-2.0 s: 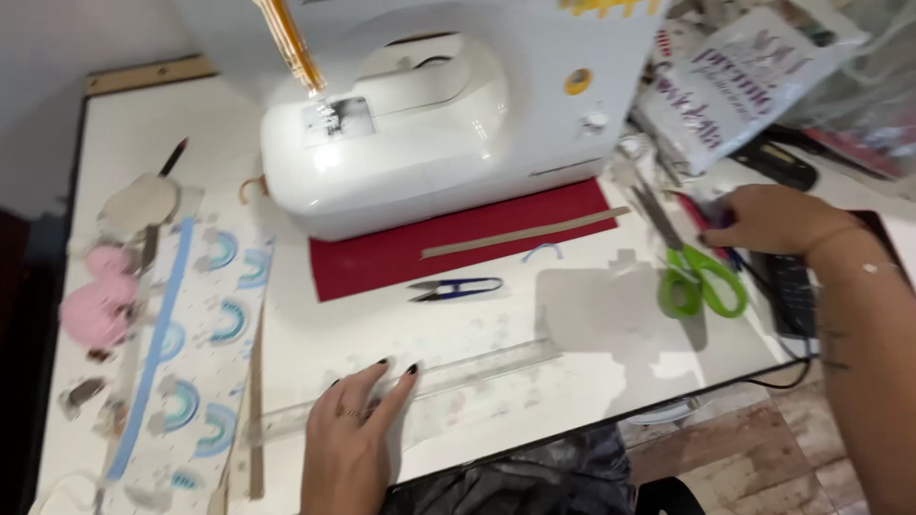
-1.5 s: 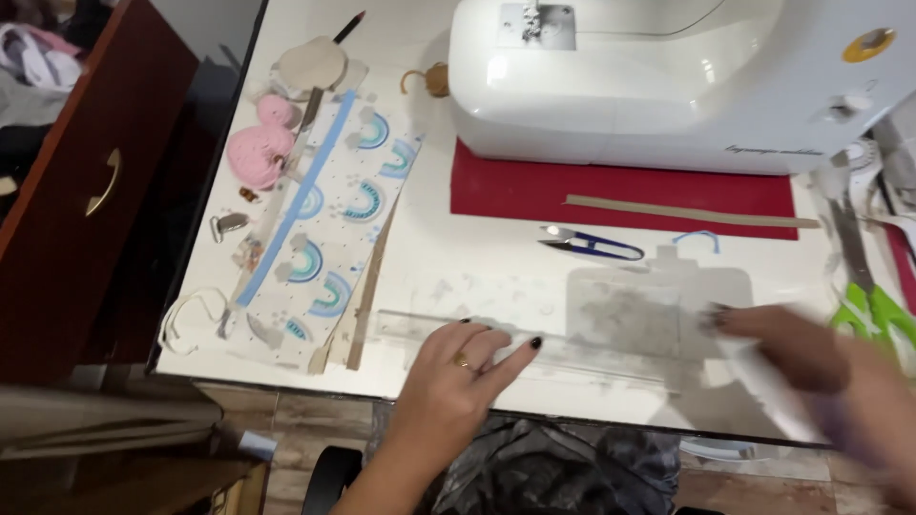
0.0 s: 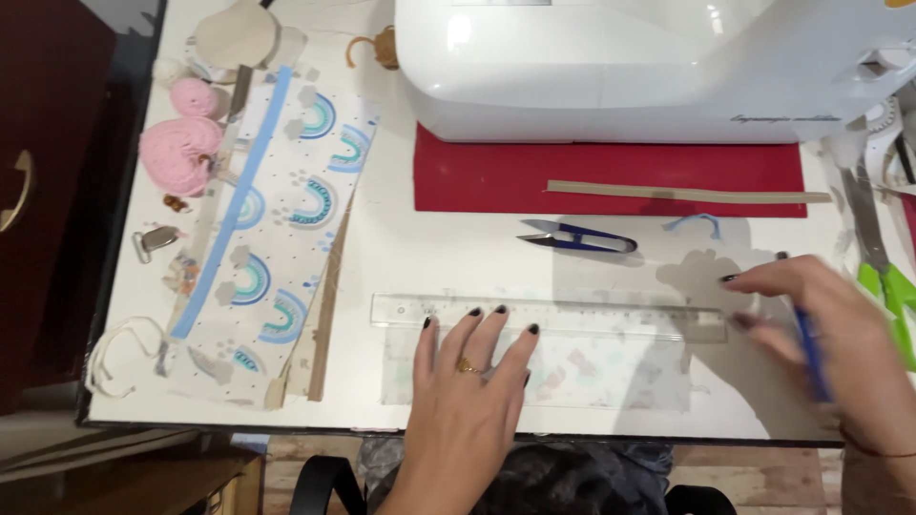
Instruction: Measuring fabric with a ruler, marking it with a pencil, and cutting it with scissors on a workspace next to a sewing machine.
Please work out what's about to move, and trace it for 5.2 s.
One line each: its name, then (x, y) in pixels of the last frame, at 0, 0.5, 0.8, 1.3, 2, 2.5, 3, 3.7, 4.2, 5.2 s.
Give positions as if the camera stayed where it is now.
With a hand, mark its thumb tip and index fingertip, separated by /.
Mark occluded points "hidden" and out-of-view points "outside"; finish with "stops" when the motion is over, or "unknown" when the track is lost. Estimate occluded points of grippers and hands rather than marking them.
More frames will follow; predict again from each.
blue pencil: (809, 343) (766, 339) (769, 336) (767, 340) (871, 266) (562, 229) (452, 277) (452, 285) (468, 288) (712, 287)
left hand: (517, 374)/(528, 340) (522, 373)/(529, 335) (520, 377)/(528, 334) (513, 378)/(533, 332) (516, 376)/(537, 329) (516, 387)/(533, 338) (520, 394)/(535, 335) (515, 391)/(532, 330) (515, 387)/(530, 333) (517, 382)/(535, 336)
right hand: (737, 327)/(737, 285) (697, 335)/(705, 296) (700, 327)/(710, 292) (698, 330)/(708, 296) (851, 266)/(861, 253) (580, 271)/(545, 272) (479, 274)/(457, 272) (463, 286)/(451, 287) (478, 291)/(465, 294) (726, 300)/(703, 299)

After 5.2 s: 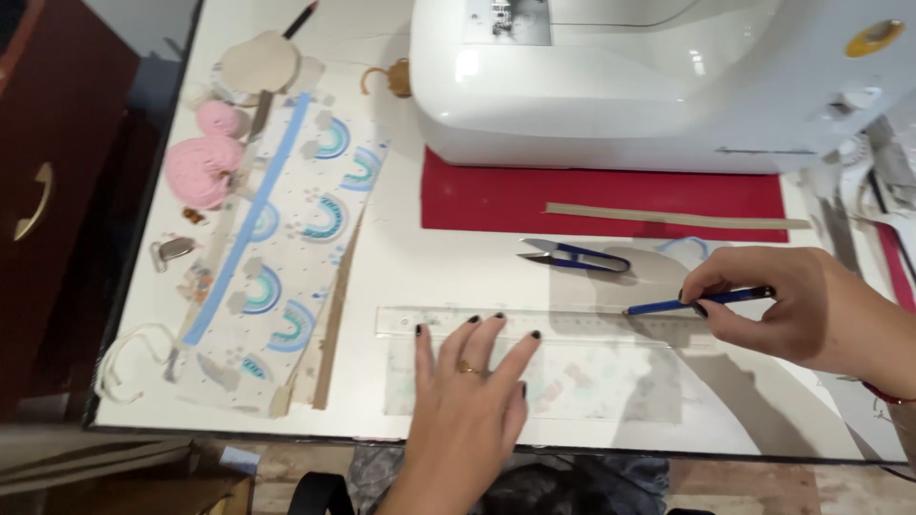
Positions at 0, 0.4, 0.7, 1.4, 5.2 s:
clear plastic ruler: (548, 326) (540, 329) (543, 336) (555, 344) (531, 303)
blue pencil: (698, 300) (761, 305) (823, 262) (775, 323) outside
right hand: (712, 313)/(691, 312) (759, 317)/(740, 316) (821, 282)/(766, 273) (775, 303)/(752, 304) outside

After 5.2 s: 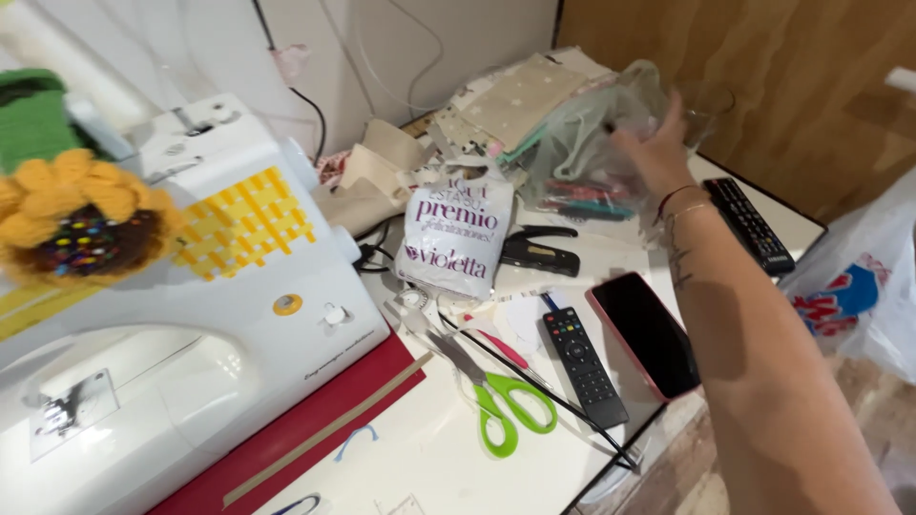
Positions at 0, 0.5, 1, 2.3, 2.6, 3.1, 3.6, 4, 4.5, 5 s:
clear plastic ruler: (405, 508) (405, 508) (405, 508) (405, 508) (405, 508) (405, 508) outside outside outside outside
black pencil with red tip: outside outside outside hidden hidden outside (516, 472) (510, 477) (521, 470) (524, 462)
translucent plastic bag of supplies: (598, 150) (618, 106) (663, 176) hidden hidden hidden hidden hidden hidden hidden
right hand: (607, 133)/(669, 88) (686, 23)/(670, 21) outside/(582, 11) (353, 422)/(380, 444) (409, 453)/(433, 476) outside outside outside outside/(437, 502) outside/(443, 491)

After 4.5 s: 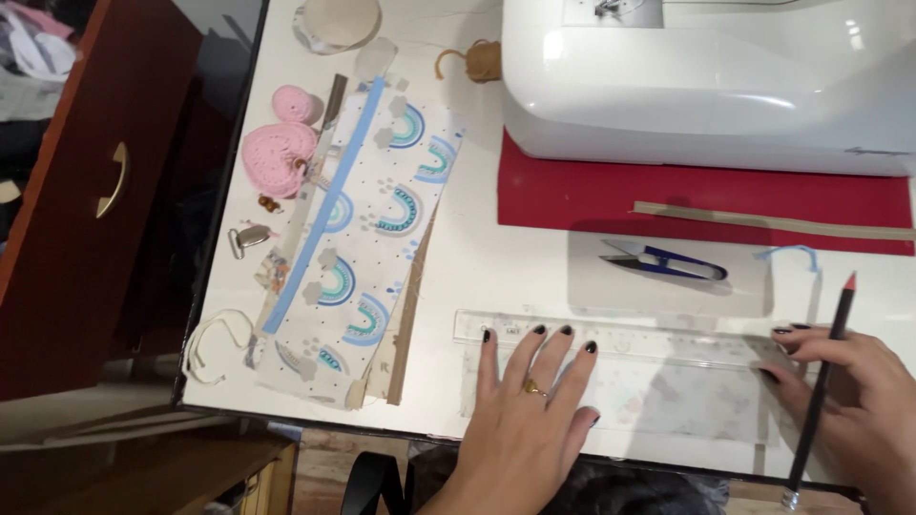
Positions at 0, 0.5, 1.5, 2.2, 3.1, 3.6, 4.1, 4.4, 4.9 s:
black pencil with red tip: (822, 389) (810, 386) (820, 364) outside (583, 327) (583, 328) (651, 330) (762, 330) outside
left hand: (592, 409)/(592, 355) (588, 411)/(587, 352) (593, 408)/(587, 347) (591, 409)/(588, 346) (593, 426)/(591, 361) (593, 425)/(591, 360) (594, 424)/(591, 359) (608, 424)/(591, 360) (609, 417)/(596, 351)
right hand: (763, 371)/(794, 356) (769, 371)/(799, 352) (760, 362)/(792, 342) (886, 368)/(864, 340) (546, 322)/(537, 325) (545, 323)/(535, 325) (593, 327)/(579, 320) (682, 330)/(661, 321) (821, 337)/(796, 332)

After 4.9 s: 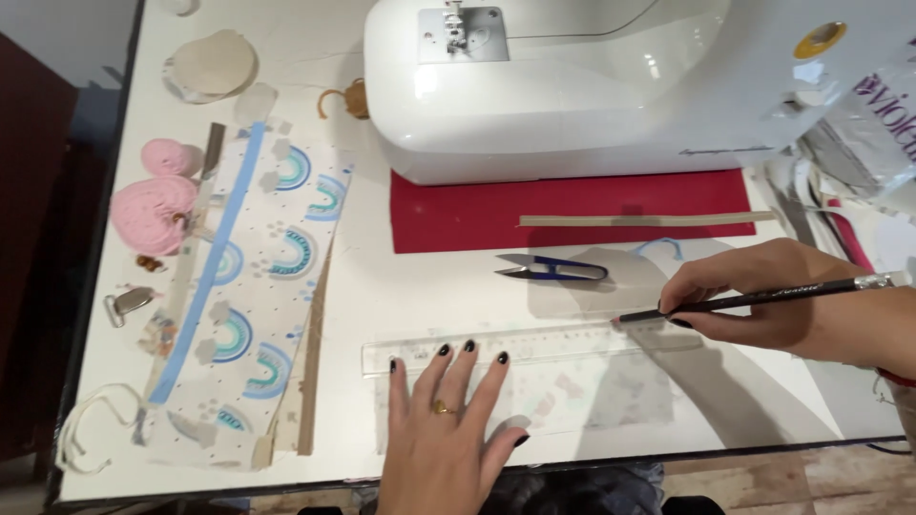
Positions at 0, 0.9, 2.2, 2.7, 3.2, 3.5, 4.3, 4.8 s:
clear plastic ruler: (532, 348) (542, 364) hidden hidden (697, 315) (547, 346) (529, 353) (530, 351)
black pencil with red tip: (759, 298) (725, 308) hidden hidden hidden (757, 394) (707, 340) (713, 339)
pale patterned fabric piece: (527, 385) (527, 385) (548, 378) (725, 350) (519, 381) (514, 372) stops
left hand: (524, 427)/(504, 364) (514, 418)/(505, 386) (634, 342)/(615, 324) (748, 298)/(739, 196) (432, 429)/(437, 392) (504, 497)/(494, 433) (514, 481)/(497, 434) (511, 475)/(497, 433)
right hand: (693, 320)/(673, 318) (716, 350)/(679, 323) unknown

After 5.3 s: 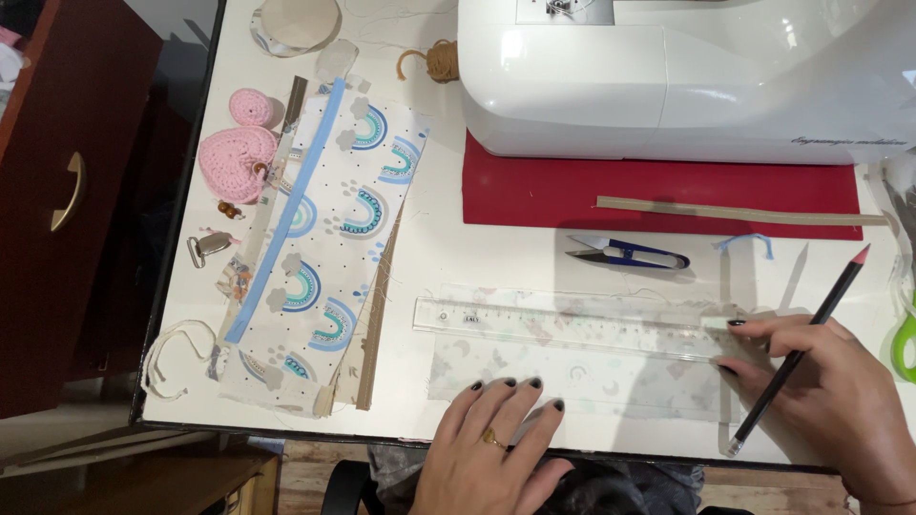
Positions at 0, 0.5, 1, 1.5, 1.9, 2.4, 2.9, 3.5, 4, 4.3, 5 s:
clear plastic ruler: (587, 328) (580, 329) (576, 335) (583, 333) (579, 337) (587, 337) (581, 349) (577, 352) (579, 346) stops
black pencil with red tip: (799, 351) (794, 359) (801, 357) (809, 355) (814, 358) (887, 333) (576, 309) (564, 312) (693, 321) (802, 333) outside
left hand: (570, 457)/(556, 412) (529, 381)/(540, 346) (530, 384)/(540, 347) (530, 386)/(540, 348) (530, 386)/(542, 347) (555, 400)/(551, 345) (563, 427)/(548, 357) (565, 432)/(548, 357) (564, 428)/(545, 357) (563, 422)/(549, 356) (549, 406)/(547, 353)
right hand: (725, 364)/(774, 357) (724, 372)/(780, 375) (731, 367)/(787, 365) (733, 370)/(796, 358) (734, 373)/(802, 362) (857, 333)/(854, 347) (528, 315)/(531, 313) (526, 320)/(521, 317) (631, 329)/(632, 332) (760, 336)/(746, 340) (905, 328)/(866, 316)

